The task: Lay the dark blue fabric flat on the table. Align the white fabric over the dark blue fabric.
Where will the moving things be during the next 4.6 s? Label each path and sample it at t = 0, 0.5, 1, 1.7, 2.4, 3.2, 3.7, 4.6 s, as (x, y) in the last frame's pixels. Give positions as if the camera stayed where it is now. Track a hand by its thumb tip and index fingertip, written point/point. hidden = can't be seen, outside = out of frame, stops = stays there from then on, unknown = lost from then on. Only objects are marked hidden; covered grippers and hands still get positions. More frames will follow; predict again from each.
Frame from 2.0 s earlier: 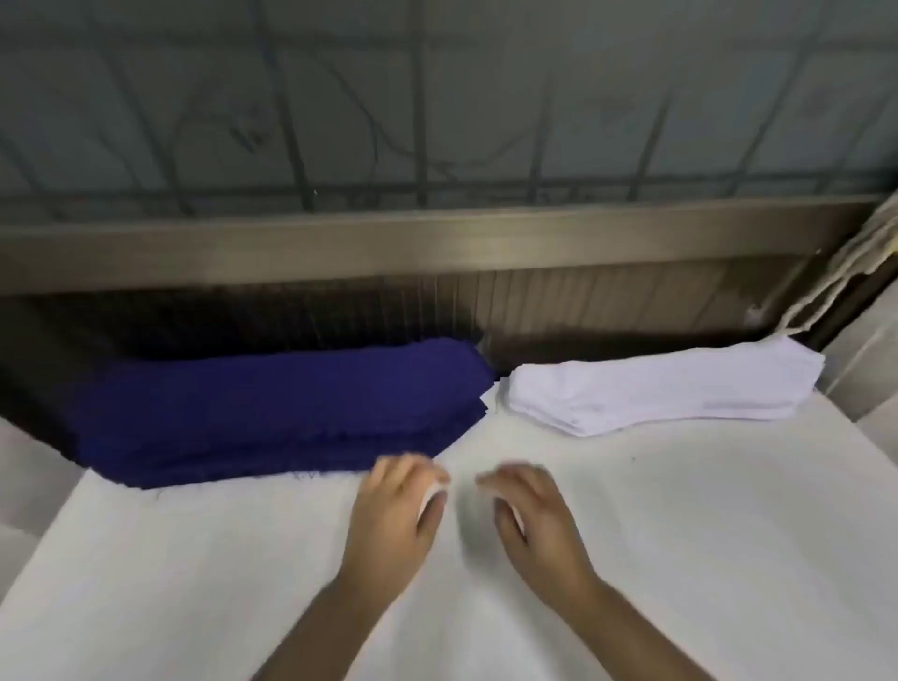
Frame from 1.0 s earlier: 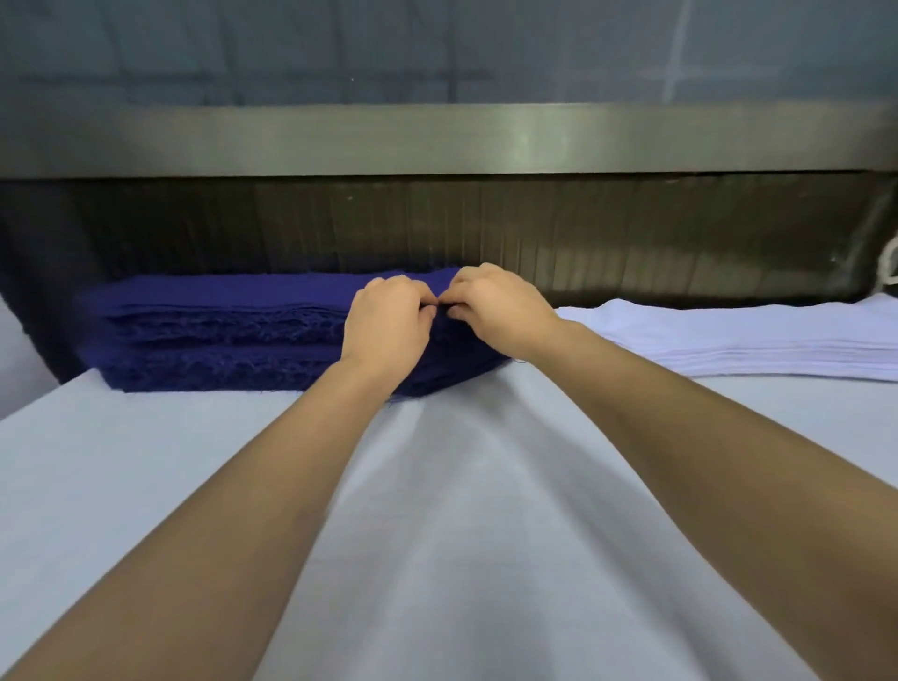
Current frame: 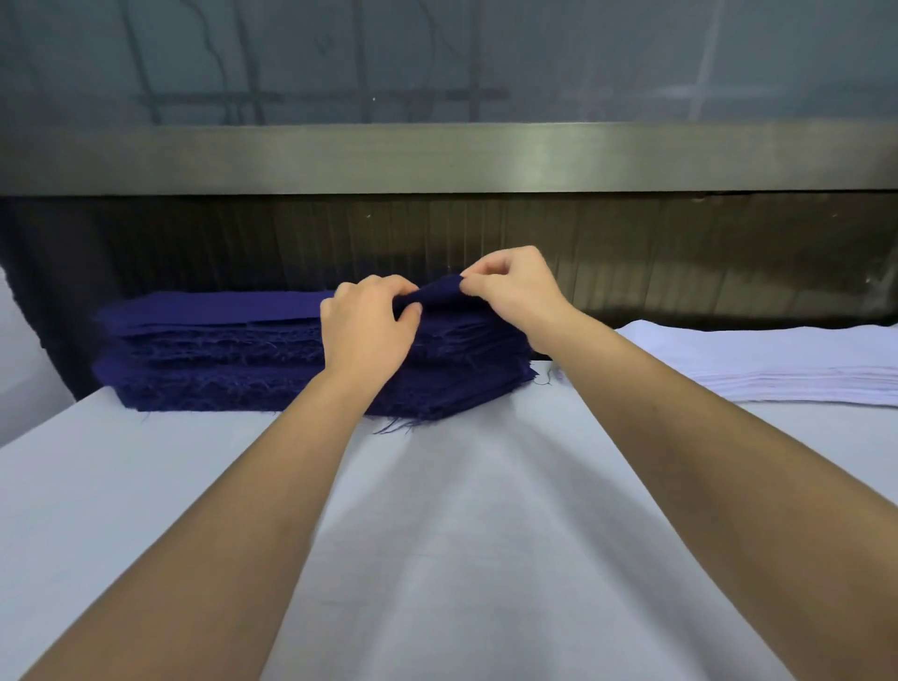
dark blue fabric strip: (302, 305) (392, 316) (570, 453) (648, 475) (683, 494) stops
white fabric strip: (765, 347) (765, 347) (765, 347) (765, 347) (765, 347) (784, 348) (700, 340) (675, 459)
left hand: (411, 292)/(413, 277) (399, 325)/(392, 324) (510, 489)/(512, 482) (588, 496)/(603, 463) (613, 404)/(610, 394) (626, 300)/(639, 317) (560, 320)/(567, 315) (504, 440)/(511, 431)
right hand: (459, 281)/(453, 282) (637, 309)/(634, 313) (823, 448)/(831, 482) (894, 461)/(891, 463) (636, 352)/(628, 351) (635, 324)/(629, 326) (759, 332)/(723, 317) outside

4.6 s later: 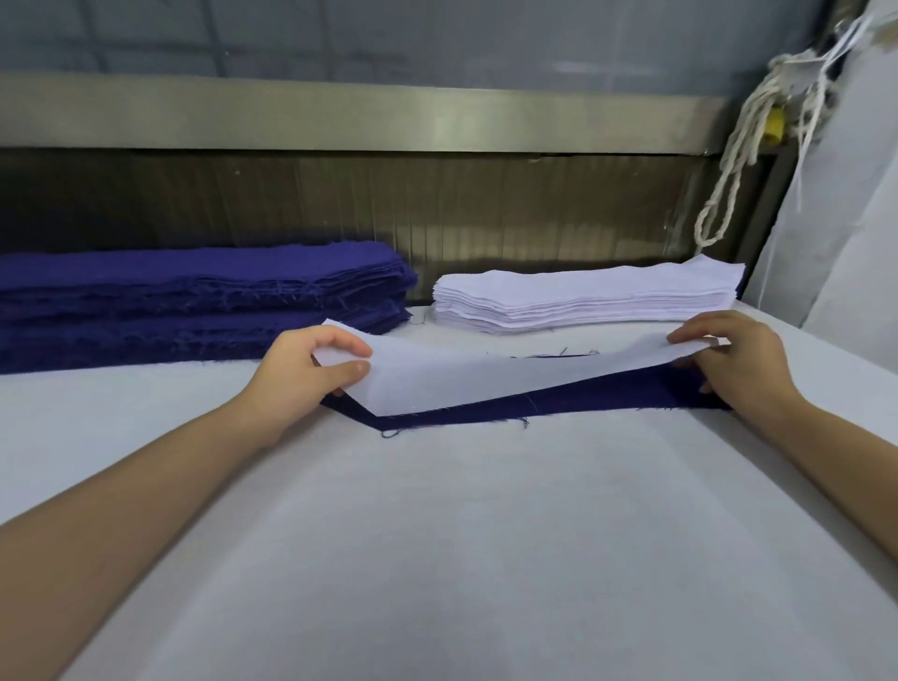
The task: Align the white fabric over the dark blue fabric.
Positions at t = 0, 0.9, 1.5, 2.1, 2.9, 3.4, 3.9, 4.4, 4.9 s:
left hand: (366, 363)/(369, 353) (365, 371)/(376, 372) (366, 383)/(376, 382) (357, 378)/(370, 375) (354, 383)/(368, 375) (345, 381)/(362, 370) (361, 363)/(368, 357) (444, 295)/(457, 285) (479, 276)/(485, 260)
right hand: (714, 352)/(673, 340) (713, 364)/(674, 352) (711, 349)/(682, 344) (717, 357)/(679, 356) (716, 362)/(673, 360) (701, 363)/(665, 366) (665, 329)/(641, 326) (516, 297)/(508, 299) (507, 276)/(505, 284)

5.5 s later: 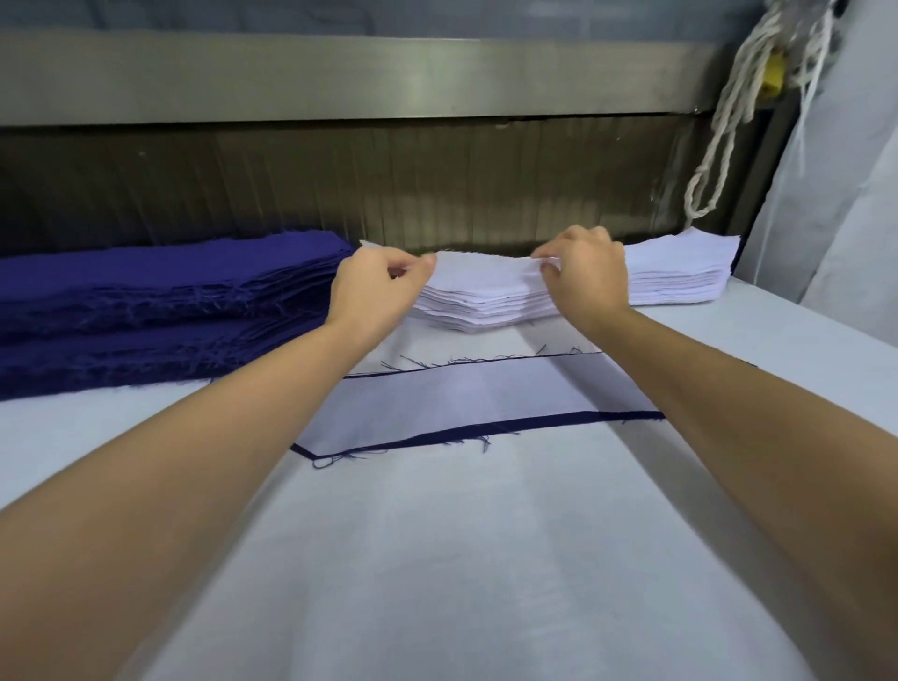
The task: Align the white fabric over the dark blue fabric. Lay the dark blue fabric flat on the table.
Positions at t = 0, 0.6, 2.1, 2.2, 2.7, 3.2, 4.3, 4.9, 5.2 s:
white fabric strip: (526, 272) (475, 306) (494, 384) (495, 382) (497, 380) (499, 378) (498, 378) (497, 379) (491, 392)
left hand: (422, 250)/(415, 283) (334, 336)/(339, 309) (282, 391)/(293, 375) (281, 391)/(295, 377) (285, 397)/(299, 377) (288, 407)/(304, 379) (286, 405)/(293, 372) (292, 401)/(297, 395) (286, 391)/(296, 390)
right hand: (555, 253)/(534, 248) (600, 279)/(597, 280) (671, 352)/(660, 342) (667, 348)/(659, 341) (693, 356)/(670, 346) (712, 360)/(679, 349) (720, 360)/(675, 355) (686, 352)/(661, 355) (676, 350)/(652, 344)

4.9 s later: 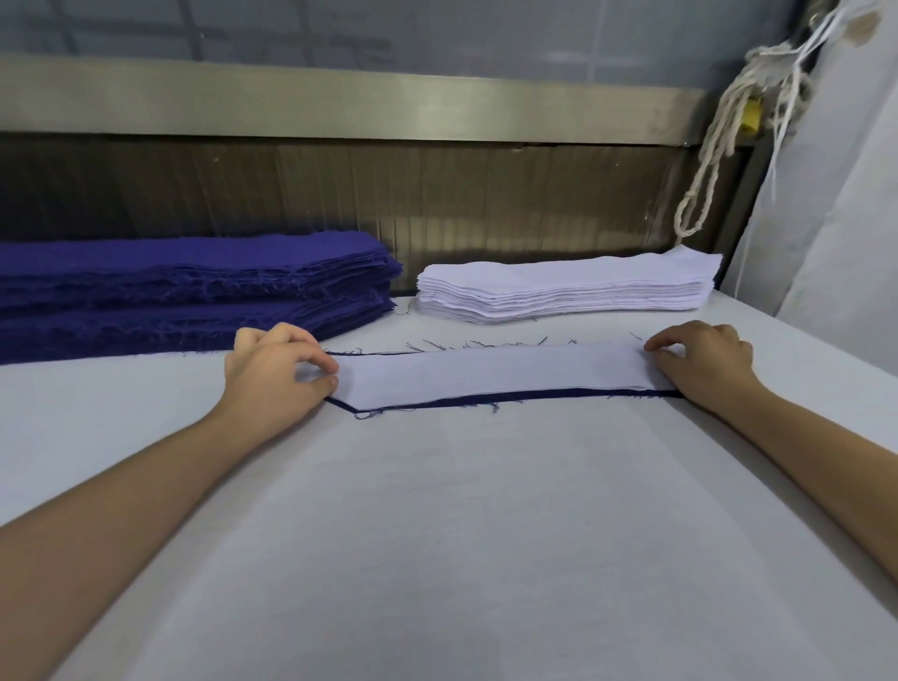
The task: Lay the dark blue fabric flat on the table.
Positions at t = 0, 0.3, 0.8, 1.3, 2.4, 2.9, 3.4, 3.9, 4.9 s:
dark blue fabric strip: (175, 254) (175, 254) (175, 254) (175, 254) (144, 246) (353, 269) (484, 356) (494, 370) (498, 374)
left hand: (332, 369)/(336, 364) (328, 360)/(336, 360) (258, 256)/(262, 240) (250, 261)/(260, 256) (208, 253)/(212, 231) (273, 273)/(276, 263) (297, 318)/(313, 313) (324, 326)/(337, 320) (336, 366)/(345, 364)
right hand: (666, 347)/(645, 350) (657, 345)/(637, 340) (391, 272)/(372, 252) (307, 253)/(304, 252) (377, 224)/(361, 226) (546, 280)/(543, 288) (650, 316)/(647, 331) (661, 347)/(636, 339) (697, 351)/(657, 346)

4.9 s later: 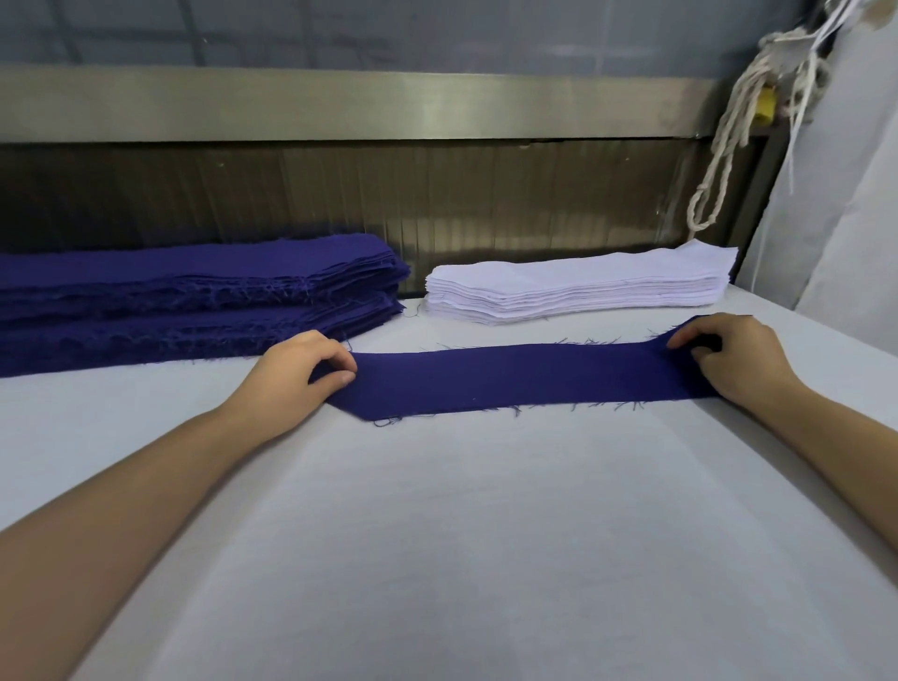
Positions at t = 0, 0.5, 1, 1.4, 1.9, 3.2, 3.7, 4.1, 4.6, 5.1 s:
dark blue fabric strip: (512, 376) (510, 375) (507, 374) (502, 373) (460, 378) (262, 382) (239, 379) stops
dark blue fabric strip: (182, 261) (182, 261) (182, 261) (182, 261) (182, 261) (182, 261) (182, 261) (182, 261) (153, 266) (344, 299)
left hand: (346, 371)/(355, 369) (344, 369)/(349, 349) (340, 374)/(340, 342) (327, 360)/(335, 315) (261, 365)/(301, 359) (198, 377)/(155, 377) (234, 310)/(209, 288) (282, 263)/(283, 248) (247, 246)/(259, 230) (300, 312)/(301, 307)
right hand: (716, 348)/(674, 343) (711, 355)/(673, 346) (699, 351)/(669, 347) (680, 351)/(690, 324) (654, 351)/(628, 323) (400, 360)/(390, 349) (359, 268)/(338, 240) (334, 244)/(321, 245) (376, 230)/(353, 231) (553, 326)/(550, 324)

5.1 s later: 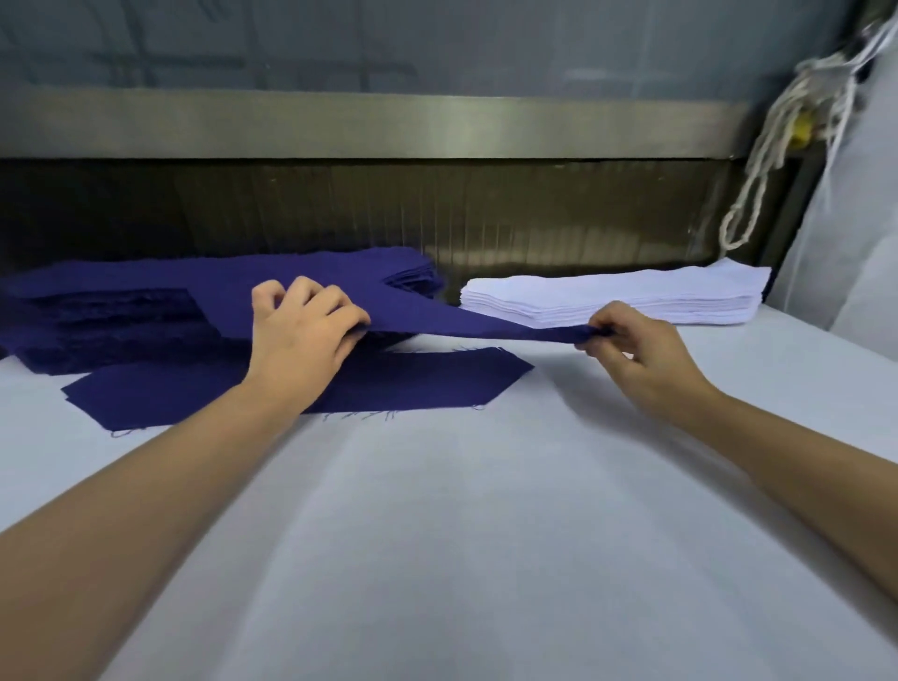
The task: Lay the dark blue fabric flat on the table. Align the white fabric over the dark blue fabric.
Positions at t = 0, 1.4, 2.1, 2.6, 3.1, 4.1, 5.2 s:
dark blue fabric strip: (386, 309) (532, 418) (546, 423) stops
white fabric strip: (620, 288) (620, 288) (620, 288) (620, 288) (620, 288) (629, 286) (537, 325)
left hand: (347, 321)/(348, 316) (404, 407)/(421, 383) (425, 407)/(436, 377) (435, 396)/(433, 369) (480, 345)/(474, 324) (516, 245)/(517, 264) (422, 329)/(420, 296)
right hand: (591, 341)/(589, 339) (628, 389)/(609, 376) (640, 382)/(629, 380) (610, 371)/(602, 368) (538, 297)/(529, 293) (517, 266)/(515, 273) (633, 310)/(614, 312)

